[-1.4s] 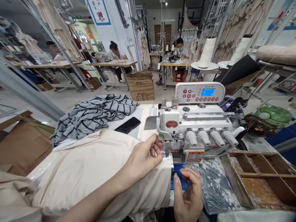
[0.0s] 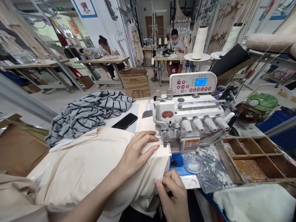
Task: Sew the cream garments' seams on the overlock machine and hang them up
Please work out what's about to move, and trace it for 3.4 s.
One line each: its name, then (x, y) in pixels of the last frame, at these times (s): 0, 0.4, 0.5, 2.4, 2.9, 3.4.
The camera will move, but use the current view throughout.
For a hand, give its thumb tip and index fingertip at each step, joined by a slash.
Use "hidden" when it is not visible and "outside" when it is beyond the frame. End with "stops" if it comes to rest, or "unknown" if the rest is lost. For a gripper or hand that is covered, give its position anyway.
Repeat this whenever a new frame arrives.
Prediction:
cream garment: (102, 166) (103, 166) (105, 165) (133, 165) (137, 140) (130, 148)
left hand: (156, 144)/(158, 142) (157, 145)/(160, 141) (157, 144)/(161, 141) (125, 138)/(124, 144) (142, 99)/(135, 105) (132, 174)/(135, 158)
right hand: (161, 180)/(159, 192) (162, 174)/(159, 166) (166, 169)/(163, 175) unknown

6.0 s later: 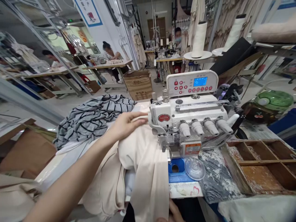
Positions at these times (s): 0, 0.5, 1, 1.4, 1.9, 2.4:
cream garment: (132, 163) (131, 154) (128, 146) (123, 143) (118, 145) (119, 138)
left hand: (148, 119)/(147, 115) (138, 104)/(137, 95) (153, 127)/(158, 127) (153, 168)/(166, 162) (151, 157)/(163, 159) (152, 134)/(158, 140)

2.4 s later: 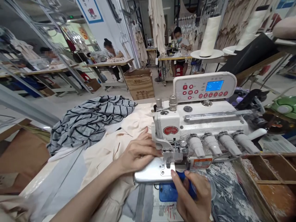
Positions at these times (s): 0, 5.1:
cream garment: (116, 154) (70, 206)
left hand: (154, 148)/(161, 156) (55, 199)/(46, 211)

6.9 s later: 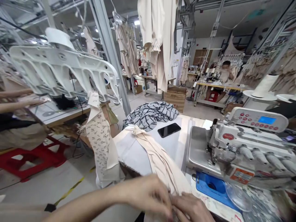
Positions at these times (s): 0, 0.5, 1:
cream garment: (162, 170) (158, 159) (161, 157)
left hand: (170, 217)/(166, 221) (144, 128)/(146, 123) (150, 111)/(148, 116)
right hand: (172, 204)/(169, 212) (167, 161)/(167, 158) (168, 166)/(167, 170)

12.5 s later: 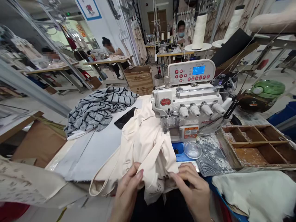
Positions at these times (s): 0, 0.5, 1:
cream garment: (143, 148) (142, 162) (150, 196)
right hand: (170, 174)/(171, 188) (163, 218)/outside outside

